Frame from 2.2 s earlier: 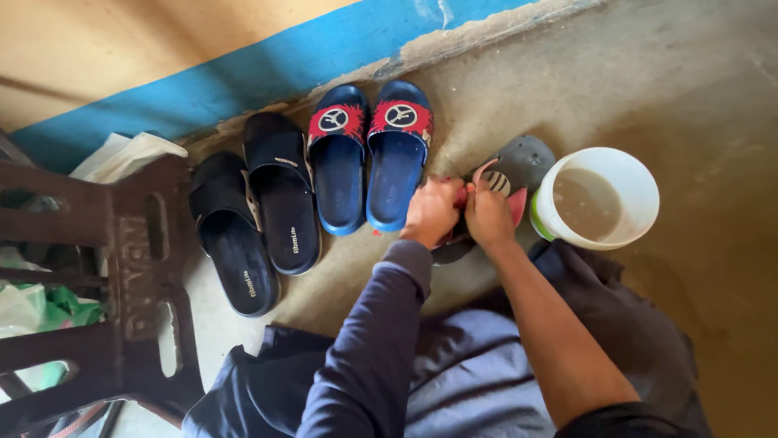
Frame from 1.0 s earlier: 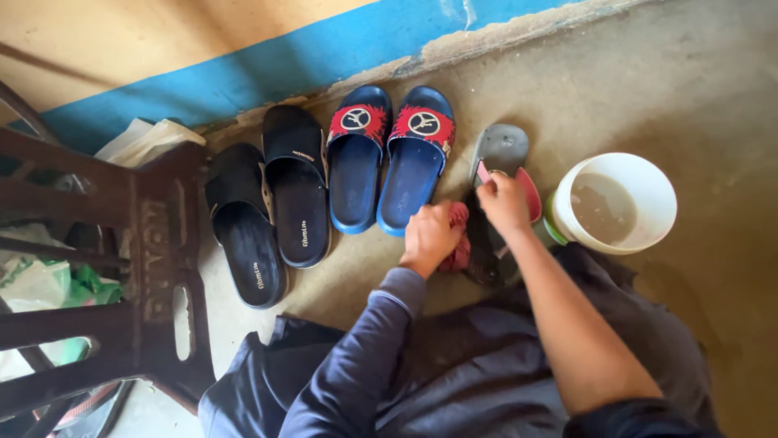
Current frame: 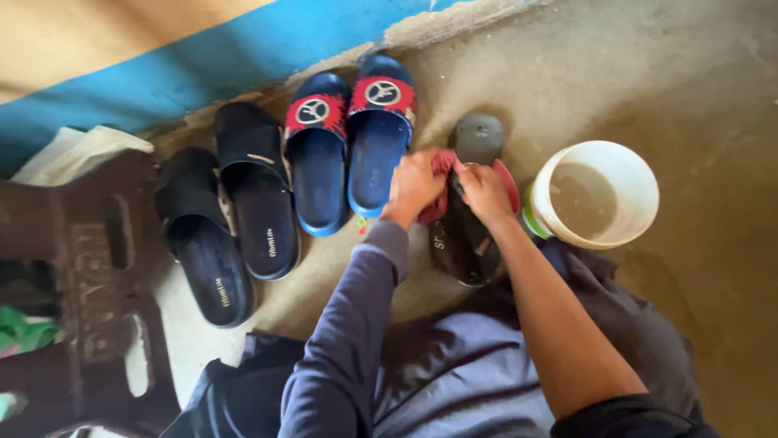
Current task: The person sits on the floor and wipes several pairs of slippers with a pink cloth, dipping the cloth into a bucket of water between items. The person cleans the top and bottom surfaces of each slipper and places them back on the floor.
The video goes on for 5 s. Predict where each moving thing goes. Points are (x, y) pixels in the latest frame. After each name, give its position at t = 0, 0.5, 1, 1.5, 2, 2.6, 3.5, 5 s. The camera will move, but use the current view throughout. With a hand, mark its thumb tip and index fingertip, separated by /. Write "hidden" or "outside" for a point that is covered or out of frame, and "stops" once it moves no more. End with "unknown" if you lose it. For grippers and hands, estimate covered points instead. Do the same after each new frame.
black flip-flop with pink straps: (472, 201) (462, 197) (451, 208) (456, 212) (458, 218) (459, 209) (453, 213) (471, 215)
pink cloth: (438, 185) (419, 261) (419, 173) (426, 141) (434, 156) (430, 146) (420, 193) (458, 257)
left hand: (443, 174)/(443, 151) (429, 252)/(419, 231) (414, 186)/(429, 162) (426, 148)/(437, 130) (446, 150)/(454, 144) (446, 138)/(449, 136) (424, 188)/(440, 169) (464, 262)/(470, 254)
right hand: (462, 172)/(464, 187) (436, 175)/(446, 179) (419, 210)/(430, 209) (422, 209)/(428, 207) (421, 211)/(428, 207) (427, 210)/(436, 211) (420, 214)/(430, 208) (458, 188)/(442, 159)

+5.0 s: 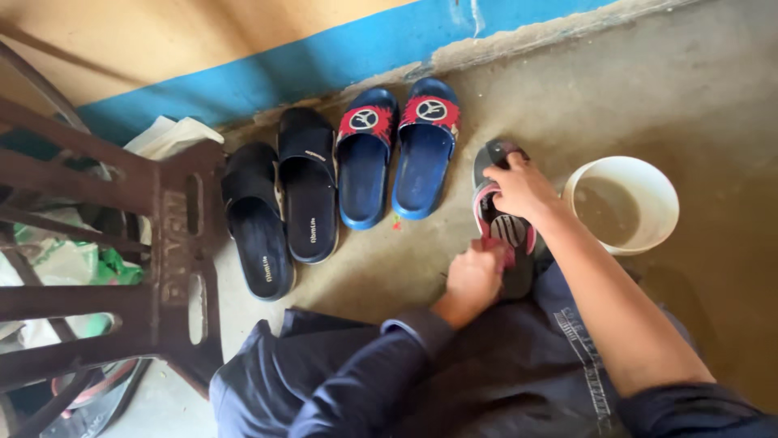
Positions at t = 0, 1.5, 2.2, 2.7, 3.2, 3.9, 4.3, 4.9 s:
black flip-flop with pink straps: (506, 219) (504, 205) (508, 203) (509, 202) (502, 212) (515, 224) stops
pink cloth: (491, 253) (464, 224) (461, 240) (473, 223) (460, 256) (480, 206) (476, 204) (483, 155)
left hand: (497, 258)/(503, 252) (509, 223)/(516, 207) (505, 240)/(517, 229) (517, 207)/(518, 195) (497, 258)/(504, 244) (481, 197)/(476, 177) (484, 187)/(488, 181) (490, 146)/(496, 139)
right hand: (496, 193)/(483, 166) (494, 184)/(497, 165) (497, 184)/(500, 165) (498, 181)/(505, 166) (504, 190)/(510, 162) (517, 197)/(502, 172) (521, 193)/(512, 178) (524, 194)/(516, 178)

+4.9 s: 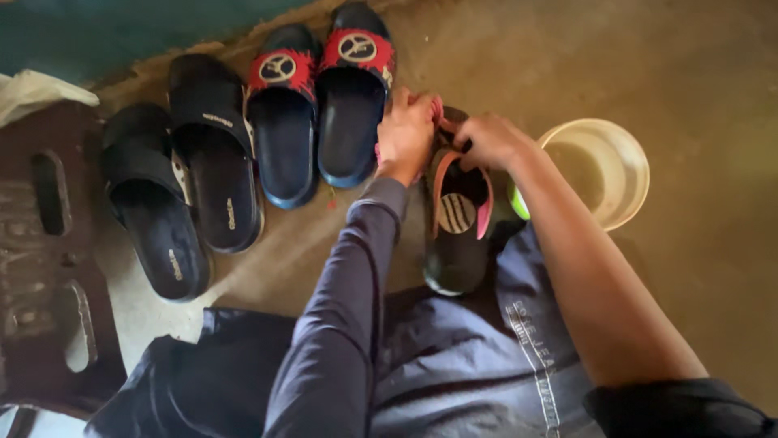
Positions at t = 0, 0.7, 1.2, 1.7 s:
pink cloth: (419, 124) (412, 189) (410, 191) (414, 186)
left hand: (427, 113)/(433, 105) (424, 170)/(437, 140) (433, 177)/(439, 119) (449, 164)/(442, 111)

